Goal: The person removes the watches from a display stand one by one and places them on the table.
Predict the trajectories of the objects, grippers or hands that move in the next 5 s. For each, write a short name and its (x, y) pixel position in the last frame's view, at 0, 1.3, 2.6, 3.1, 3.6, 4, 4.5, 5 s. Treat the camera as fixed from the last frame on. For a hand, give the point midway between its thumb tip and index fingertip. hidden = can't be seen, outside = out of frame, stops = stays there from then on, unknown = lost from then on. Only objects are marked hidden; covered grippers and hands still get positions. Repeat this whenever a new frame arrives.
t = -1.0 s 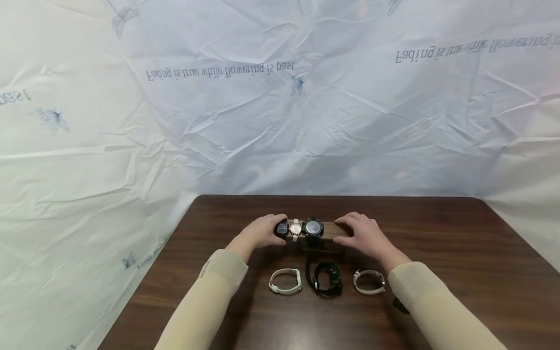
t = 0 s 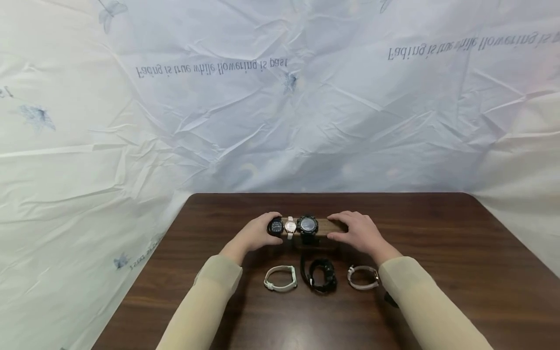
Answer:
small black digital watch: (276, 227) (276, 227) (270, 225) (264, 231) (266, 244) (265, 250) (271, 262) (278, 278)
left hand: (283, 230) (285, 228) (275, 227) (269, 233) (271, 247) (271, 255) (275, 267) (283, 284)

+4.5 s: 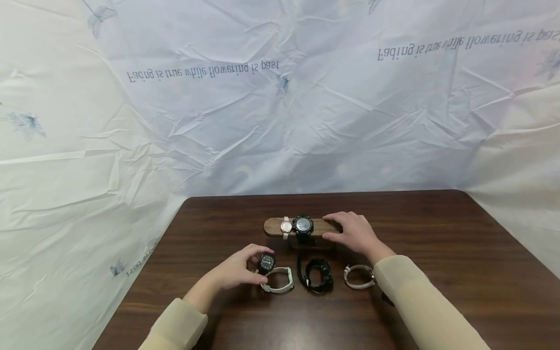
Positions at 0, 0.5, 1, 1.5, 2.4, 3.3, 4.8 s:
small black digital watch: (266, 263) (274, 280) (274, 291) (281, 307) (286, 319) (284, 317) (282, 316)
left hand: (271, 268) (278, 285) (281, 297) (286, 314) (294, 327) (291, 318) (287, 284)

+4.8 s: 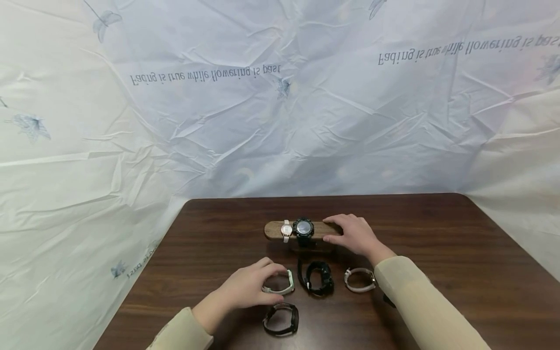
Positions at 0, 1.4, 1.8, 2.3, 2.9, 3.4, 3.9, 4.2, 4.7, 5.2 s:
rose-gold watch with pale strap: (286, 230) (286, 230) (286, 230) (286, 230) (286, 231) (287, 232) (286, 231) (282, 231) (275, 232) (273, 232)
left hand: (287, 287) (283, 240) (282, 236) (285, 234) (290, 234) (291, 235) (292, 235) (287, 234) (280, 234) (279, 234)

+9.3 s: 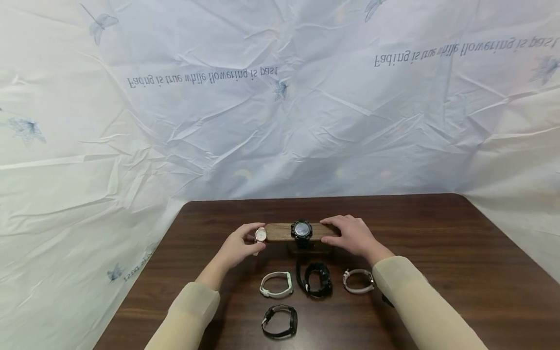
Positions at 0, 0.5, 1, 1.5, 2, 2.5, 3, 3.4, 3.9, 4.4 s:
rose-gold watch with pale strap: (261, 235) (257, 242) (265, 248) (279, 256) (296, 271) (312, 286) (321, 296) (326, 308) (330, 319) (338, 330)
left hand: (265, 236) (262, 242) (270, 249) (285, 260) (302, 275) (317, 290) (326, 299) (332, 313) (335, 324) (334, 327)

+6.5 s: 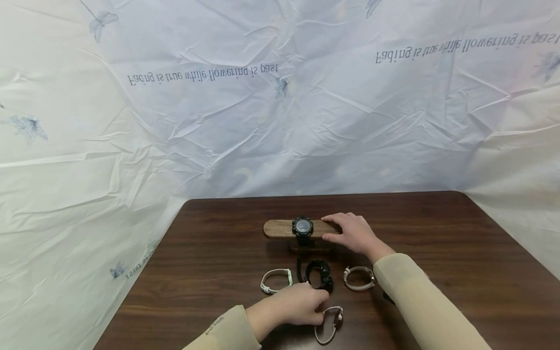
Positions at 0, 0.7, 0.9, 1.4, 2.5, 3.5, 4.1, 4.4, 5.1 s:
left hand: (324, 318) (330, 314) (329, 315) (335, 319) (338, 327) (336, 333) (333, 318) (324, 296) (304, 251)

